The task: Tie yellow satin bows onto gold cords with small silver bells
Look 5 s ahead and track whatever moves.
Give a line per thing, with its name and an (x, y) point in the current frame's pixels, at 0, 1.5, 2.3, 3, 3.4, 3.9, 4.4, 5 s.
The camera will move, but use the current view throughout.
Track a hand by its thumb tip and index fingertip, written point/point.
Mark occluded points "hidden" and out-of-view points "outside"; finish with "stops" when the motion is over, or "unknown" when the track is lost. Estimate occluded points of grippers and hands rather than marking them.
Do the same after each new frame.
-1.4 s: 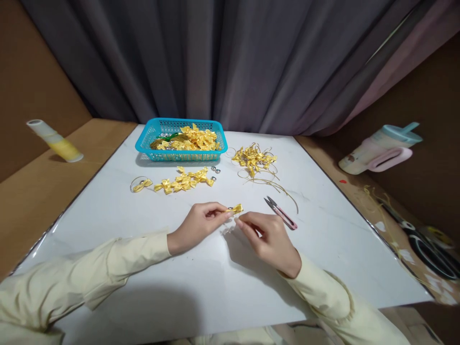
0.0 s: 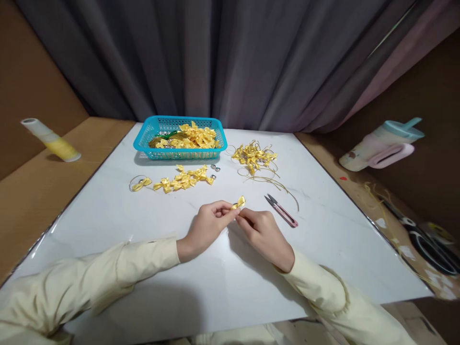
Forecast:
right hand: (239, 215)/(239, 229) (243, 222)/(244, 223) (254, 213)/(257, 212) (232, 219)/(237, 230) (234, 218)/(236, 227) (235, 218)/(242, 229) (235, 219)/(239, 229) (239, 214)/(247, 228)

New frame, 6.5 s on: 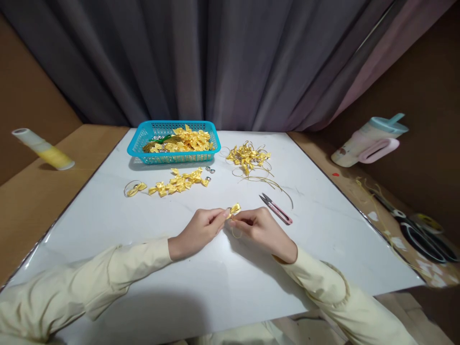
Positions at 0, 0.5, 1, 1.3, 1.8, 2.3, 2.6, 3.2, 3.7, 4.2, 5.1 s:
yellow satin bow with gold cord and silver bell: (234, 210) (233, 210) (231, 209) (231, 216) (235, 221) (229, 212) (230, 223) (231, 214) (226, 206) (229, 207) (231, 206)
left hand: (230, 212)/(218, 230) (231, 217)/(220, 234) (229, 215)/(218, 231) (228, 222)/(217, 235) (231, 229)/(220, 242) (226, 220)/(213, 233) (227, 228)/(219, 240) (227, 222)/(217, 235) (225, 212)/(212, 223) (228, 213)/(215, 224) (231, 211)/(221, 227)
right hand: (232, 221)/(242, 236) (231, 221)/(236, 235) (238, 215)/(240, 226) (235, 213)/(234, 225) (235, 207)/(241, 220) (234, 227)/(244, 235) (231, 219)/(237, 227) (239, 210)/(244, 218) (228, 222)/(229, 217) (228, 223)/(226, 228) (229, 219)/(230, 232)

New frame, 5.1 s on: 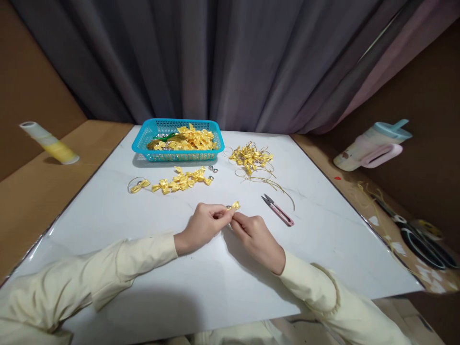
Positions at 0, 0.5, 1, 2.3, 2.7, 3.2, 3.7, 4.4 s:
yellow satin bow with gold cord and silver bell: (234, 206) (228, 203) (231, 207) (233, 224) (233, 221) (235, 230) (237, 230) (240, 238)
left hand: (234, 211)/(224, 226) (230, 203)/(228, 215) (233, 207)/(225, 222) (234, 225)/(216, 234) (236, 222)/(220, 234) (234, 235)/(225, 244) (234, 236)/(226, 245) (239, 240)/(231, 250)
right hand: (231, 218)/(232, 231) (234, 216)/(245, 190) (229, 216)/(235, 202) (233, 213)/(237, 196) (236, 206)/(244, 193) (272, 178)/(287, 171) (271, 175)/(281, 165) (261, 180)/(267, 172)

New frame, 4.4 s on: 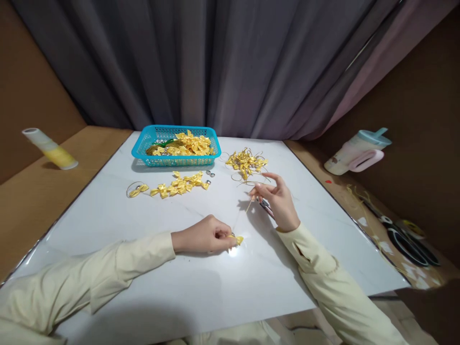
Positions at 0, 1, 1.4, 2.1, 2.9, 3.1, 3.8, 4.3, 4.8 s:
yellow satin bow with gold cord and silver bell: (236, 240) (234, 243) (234, 237) (232, 230) (233, 232) (233, 229) (223, 221) (219, 216) (222, 213)
left hand: (236, 242)/(228, 252) (235, 244)/(227, 255) (237, 229)/(230, 248) (239, 221)/(231, 238) (233, 227)/(229, 240) (231, 229)/(231, 223) (231, 205)/(228, 215) (227, 197)/(227, 209) (221, 194)/(222, 202)
right hand: (256, 183)/(262, 176) (239, 239)/(232, 238) (239, 230)/(243, 235) (238, 223)/(239, 229) (236, 222)/(237, 228) (236, 224)/(234, 226) (234, 212)/(235, 215) (222, 212)/(218, 210) (219, 217)/(222, 213)

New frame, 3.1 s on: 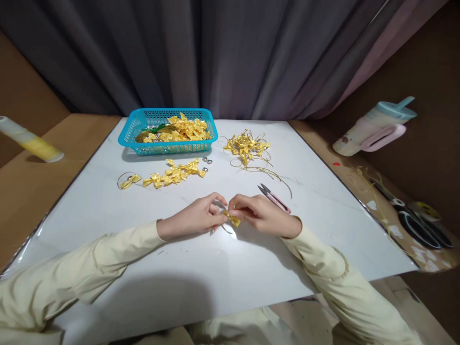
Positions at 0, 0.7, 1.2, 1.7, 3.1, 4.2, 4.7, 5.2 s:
yellow satin bow with gold cord and silver bell: (231, 218) (222, 210) (218, 205) (220, 202) (227, 204) (217, 196) (214, 196) (212, 199)
pink-handled thread snips: (275, 199) (275, 199) (275, 199) (275, 199) (275, 199) (239, 207) (230, 201) (229, 199)
left hand: (230, 219)/(230, 212) (229, 194)/(226, 204) (224, 186)/(224, 197) (218, 182)/(219, 191) (222, 188)/(220, 198) (223, 181)/(227, 193) (219, 178)/(224, 188) (219, 178)/(223, 187)
right hand: (234, 213)/(232, 215) (233, 201)/(234, 204) (219, 202)/(216, 199) (217, 207)/(221, 202) (234, 201)/(227, 197) (236, 210)/(243, 216) (226, 202)/(241, 214) (224, 200)/(230, 212)

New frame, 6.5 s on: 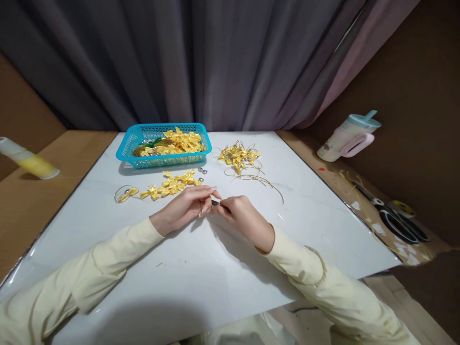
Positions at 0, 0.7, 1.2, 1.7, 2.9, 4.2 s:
yellow satin bow with gold cord and silver bell: (214, 203) (210, 203) (216, 196) (224, 188) (231, 197) (231, 193)
pink-handled thread snips: (221, 205) (246, 204) (251, 206) (258, 210) stops
left hand: (216, 189)/(221, 198) (175, 177)/(170, 183) (191, 233)/(177, 241) (230, 189)/(228, 192) (231, 201)/(232, 198) (232, 197)/(229, 196)
right hand: (218, 207)/(221, 219) (248, 206)/(250, 207) (215, 203)/(212, 207) (227, 179)/(221, 184) (237, 186)/(236, 189) (245, 173)/(246, 176)

